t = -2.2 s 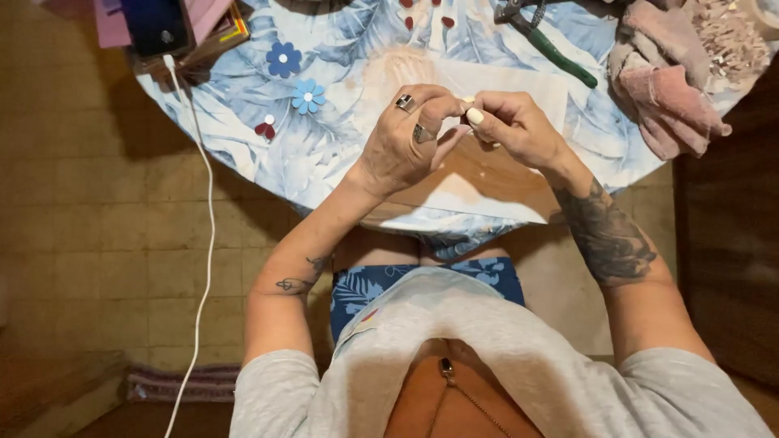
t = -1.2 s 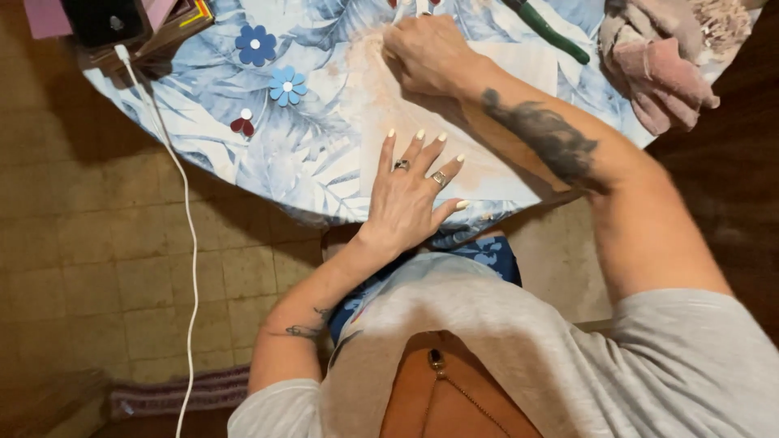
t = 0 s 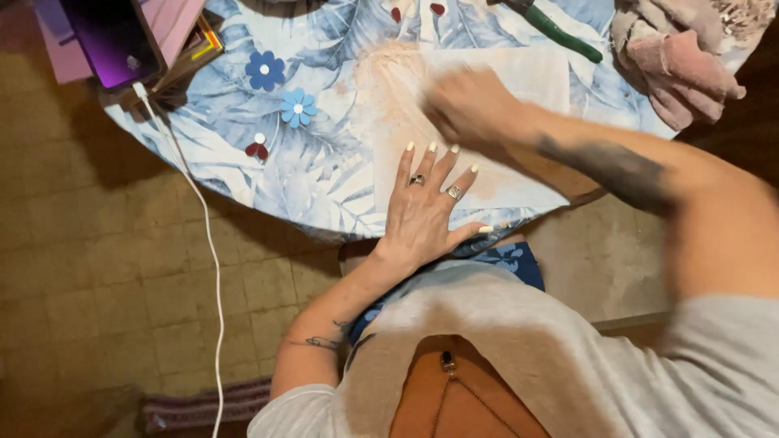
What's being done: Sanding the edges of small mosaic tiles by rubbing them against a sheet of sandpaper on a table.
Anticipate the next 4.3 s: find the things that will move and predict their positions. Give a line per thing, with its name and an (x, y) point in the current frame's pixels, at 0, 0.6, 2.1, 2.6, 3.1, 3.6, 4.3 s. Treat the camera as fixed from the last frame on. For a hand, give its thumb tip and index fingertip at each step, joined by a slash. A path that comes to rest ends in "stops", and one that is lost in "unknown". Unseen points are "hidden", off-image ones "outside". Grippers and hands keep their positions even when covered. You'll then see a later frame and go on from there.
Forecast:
left hand: (483, 224)/(472, 171) (490, 204)/(478, 156) (464, 201)/(455, 167) (468, 207)/(458, 165) (470, 204)/(458, 163) (479, 170)/(483, 148) (469, 200)/(461, 164)
right hand: (442, 105)/(454, 120) (544, 120)/(545, 114) (401, 78)/(415, 84) (483, 147)/(500, 146) (589, 147)/(562, 150) (496, 154)/(496, 167) (534, 154)/(541, 162)

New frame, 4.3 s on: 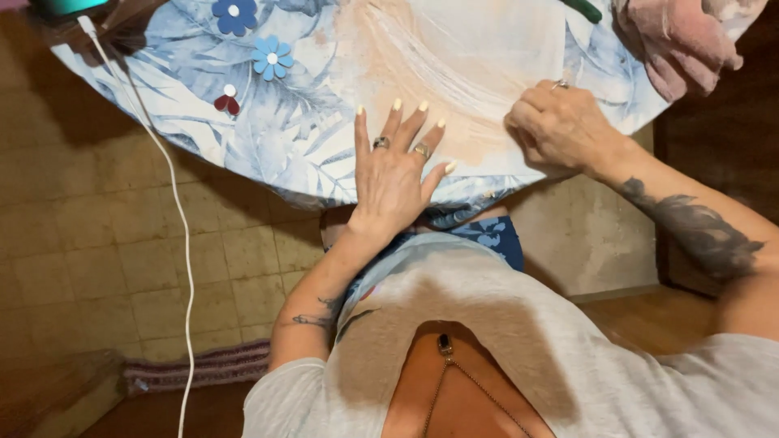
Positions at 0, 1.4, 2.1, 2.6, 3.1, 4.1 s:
left hand: (448, 166)/(441, 126) (454, 182)/(437, 131) (452, 171)/(436, 127) (454, 153)/(446, 122) (448, 170)/(436, 131) (450, 181)/(431, 131)
right hand: (519, 120)/(525, 128) (525, 123)/(545, 131) (548, 109)/(536, 106) (498, 121)/(512, 125) unknown

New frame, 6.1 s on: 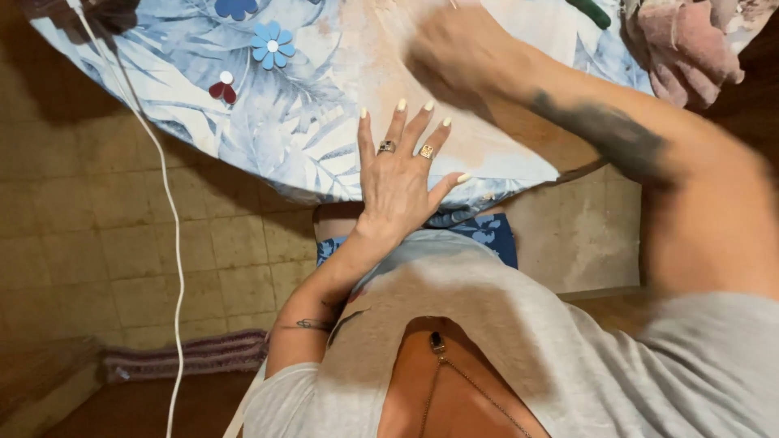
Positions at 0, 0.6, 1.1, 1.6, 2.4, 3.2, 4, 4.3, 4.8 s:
left hand: (461, 176)/(447, 125) (466, 181)/(447, 127) (469, 135)/(469, 95) (481, 130)/(475, 123) (461, 177)/(449, 132) (462, 182)/(450, 133) (463, 179)/(449, 131) (466, 182)/(450, 131) (470, 186)/(451, 131)
right hand: (419, 53)/(443, 65) (425, 55)/(447, 62) (499, 107)/(497, 117) (493, 109)/(483, 122) (489, 115)/(492, 116) (548, 126)/(548, 122) (410, 43)/(428, 54) (490, 127)/(485, 122) (526, 134)/(534, 137)

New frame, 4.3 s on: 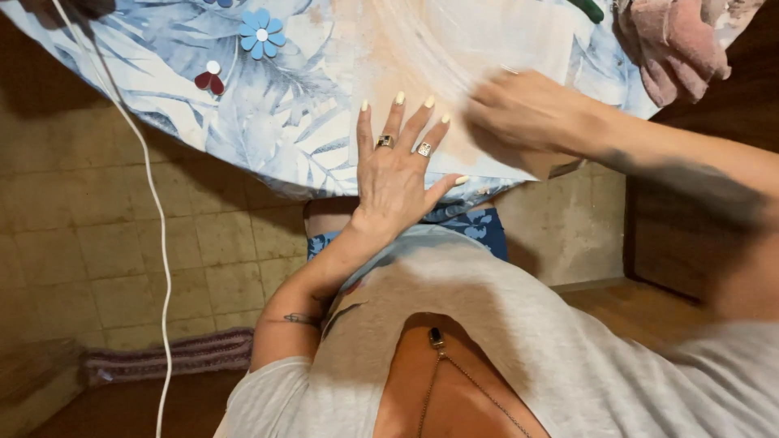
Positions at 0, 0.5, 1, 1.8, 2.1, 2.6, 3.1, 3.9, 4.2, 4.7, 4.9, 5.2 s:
dark red petal-shaped mosaic tile: hidden hidden hidden hidden hidden (490, 116) (486, 127) hidden hidden hidden (511, 112) (487, 121)
left hand: (461, 175)/(446, 122) (466, 179)/(447, 122) (466, 182)/(445, 123) (464, 181)/(448, 124) (468, 178)/(451, 121) (484, 129)/(495, 88) (480, 138)/(489, 104) (455, 177)/(453, 131) (457, 179)/(452, 132) (462, 184)/(455, 134) (477, 159)/(472, 101) (475, 149)/(479, 102)
right hand: (486, 119)/(480, 114) (521, 127)/(529, 130) (439, 81)/(450, 81) unknown

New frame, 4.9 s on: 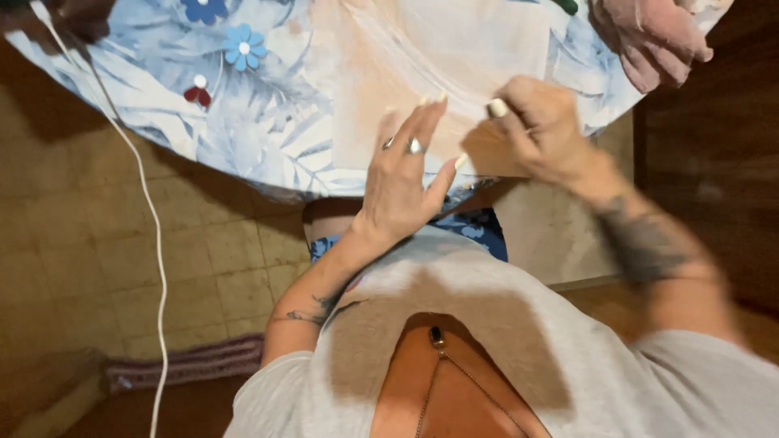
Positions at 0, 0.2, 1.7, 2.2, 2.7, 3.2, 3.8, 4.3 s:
dark red petal-shaped mosaic tile: (489, 111) (462, 121) hidden (464, 135) (449, 135) (452, 135) (446, 143) (445, 141)
left hand: (456, 158)/(444, 103) (453, 149)/(453, 103) (416, 166)/(426, 134) (442, 161)/(432, 113) (443, 147)/(450, 115) (446, 143)/(453, 124) (436, 151)/(450, 130) (444, 157)/(447, 125)
right hand: (495, 114)/(493, 116) (469, 113)/(456, 131) unknown

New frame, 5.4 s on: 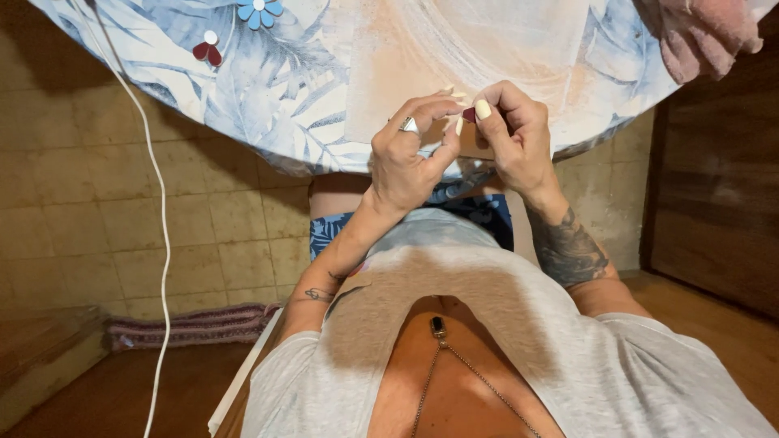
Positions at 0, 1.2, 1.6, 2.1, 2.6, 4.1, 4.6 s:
dark red petal-shaped mosaic tile: (470, 116) hidden hidden hidden (466, 86) hidden (218, 39)
left hand: (454, 124)/(460, 106) (465, 135)/(464, 105) (465, 132)/(464, 103) (465, 134)/(464, 97) (452, 105)/(462, 65) (188, 111)/(169, 84) (183, 95)/(168, 70)
right hand: (479, 105)/(471, 122) (444, 34)/(458, 39) (466, 30)/(471, 33) (527, 46)/(544, 48) (480, 75)/(459, 98) (223, 40)/(234, 41) (232, 37)/(226, 22)

